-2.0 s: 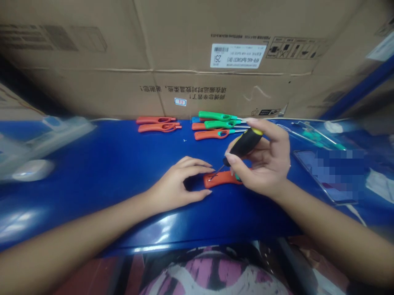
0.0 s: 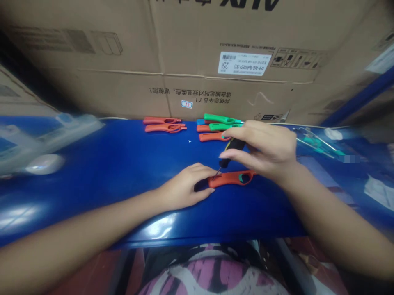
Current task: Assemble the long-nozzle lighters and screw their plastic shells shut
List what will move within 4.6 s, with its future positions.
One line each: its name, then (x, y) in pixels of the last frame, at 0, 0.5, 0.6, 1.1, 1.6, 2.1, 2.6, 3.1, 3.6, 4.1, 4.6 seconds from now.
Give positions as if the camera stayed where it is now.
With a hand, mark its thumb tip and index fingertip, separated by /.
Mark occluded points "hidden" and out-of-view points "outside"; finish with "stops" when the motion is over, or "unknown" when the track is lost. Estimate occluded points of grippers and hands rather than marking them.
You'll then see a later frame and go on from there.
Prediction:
right hand: (223, 151)/(217, 136) (231, 146)/(209, 134) (227, 154)/(215, 141) (232, 149)/(216, 130) (227, 155)/(214, 137) (226, 156)/(214, 134) (224, 156)/(212, 128) (231, 150)/(217, 130) (225, 154)/(213, 133) (226, 154)/(214, 138) (226, 153)/(215, 145)

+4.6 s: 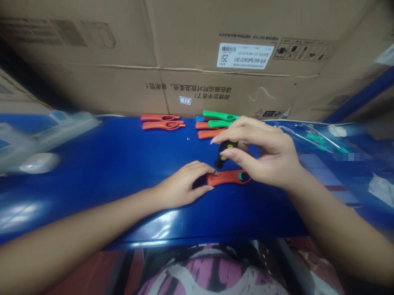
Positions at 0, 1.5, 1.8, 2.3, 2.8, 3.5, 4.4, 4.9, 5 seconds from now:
black and yellow screwdriver: (225, 152) (237, 150) (238, 154) (316, 100) (281, 123) (282, 149) stops
orange long-nozzle lighter: (235, 176) (232, 178) (225, 178) (232, 167) (226, 110) (227, 115) (217, 152) (218, 164) (218, 161)
left hand: (213, 188)/(219, 176) (212, 187)/(217, 176) (216, 190)/(219, 174) (208, 169)/(213, 160) (207, 113)/(209, 108) (206, 118)/(207, 113) (217, 163)/(209, 160) (213, 165)/(212, 163) (213, 165)/(211, 162)
right hand: (224, 151)/(213, 143) (221, 158)/(213, 147) (218, 163)/(209, 147) (287, 102)/(290, 104) (279, 126)/(271, 122) (273, 132)/(277, 115) (248, 139)/(250, 143) (226, 164)/(221, 161) (226, 162)/(218, 154)

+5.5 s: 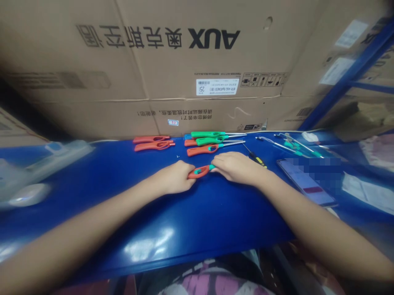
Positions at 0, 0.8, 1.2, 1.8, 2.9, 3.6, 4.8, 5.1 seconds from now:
orange long-nozzle lighter: (201, 171) (213, 158) (208, 129) (207, 130) stops
orange plastic shell half: (153, 145) (153, 145) (153, 145) (153, 145) (163, 139) (199, 181) (201, 176) (201, 176)
orange plastic shell half: (153, 147) (153, 147) (153, 147) (153, 147) (163, 142) (199, 184) (207, 199) (204, 194)
left hand: (193, 179)/(189, 182) (200, 165)/(199, 161) (195, 134)/(194, 129) (187, 129)/(189, 124) (159, 156)/(160, 155) (198, 189)/(199, 174) (199, 197)/(201, 180) (193, 196)/(200, 183)
right hand: (212, 170)/(218, 171) (227, 158)/(227, 156) (243, 163)/(243, 146) (259, 166)/(245, 154) (241, 161)/(240, 155) (218, 186)/(222, 186) (220, 185)/(217, 179) (219, 182)/(219, 182)

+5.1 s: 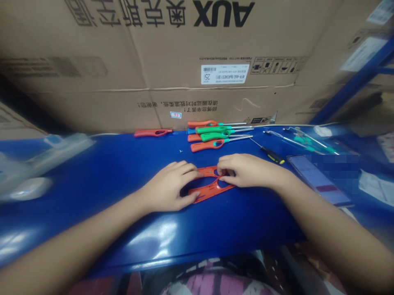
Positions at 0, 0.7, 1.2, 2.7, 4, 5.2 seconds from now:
orange plastic shell half: (206, 172) (207, 169) (206, 170) (195, 170) (199, 169) (199, 169)
orange plastic shell half: (209, 191) (208, 186) (209, 185) (202, 187) (202, 186) (204, 184)
metal nozzle tube with green collar: (289, 140) (289, 140) (289, 140) (227, 161) (229, 180) (232, 181)
left hand: (198, 193)/(205, 179) (203, 195)/(207, 175) (201, 192)/(207, 182) (196, 176)/(198, 158) (199, 181)/(205, 177) (202, 185)/(207, 182)
right hand: (224, 179)/(225, 178) (223, 179)/(222, 179) (222, 176)/(220, 175) (233, 166)/(233, 163) (233, 179)/(230, 180) (230, 184)/(228, 181)

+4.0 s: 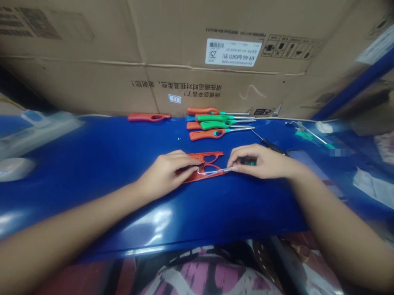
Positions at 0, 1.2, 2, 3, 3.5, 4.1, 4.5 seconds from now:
left hand: (197, 170)/(204, 166) (200, 174)/(205, 172) (198, 173)/(202, 173) (200, 175)/(202, 175) (196, 180)/(202, 170) (195, 179)/(207, 177) (192, 179)/(206, 178)
right hand: (232, 169)/(229, 170) (229, 174)/(227, 171) (213, 176)/(212, 178) (218, 175)/(220, 173) (220, 172)/(223, 171) (225, 172)/(221, 174) (222, 175)/(214, 176)

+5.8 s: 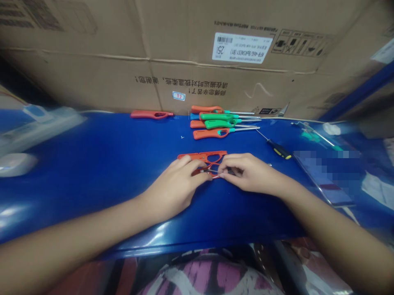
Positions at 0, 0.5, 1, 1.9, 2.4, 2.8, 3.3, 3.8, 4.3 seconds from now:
metal nozzle tube with green collar: (230, 171) (231, 169) (232, 168) (233, 170) (233, 170) (233, 172) (236, 171) (249, 171) (249, 171)
right hand: (223, 175)/(221, 178) (225, 173)/(225, 173) (226, 173)/(226, 173) (235, 170)/(238, 170) (233, 169)/(239, 170) (232, 171)/(236, 173) (233, 167)/(233, 165) (301, 136)/(295, 127) (293, 140)/(295, 135)

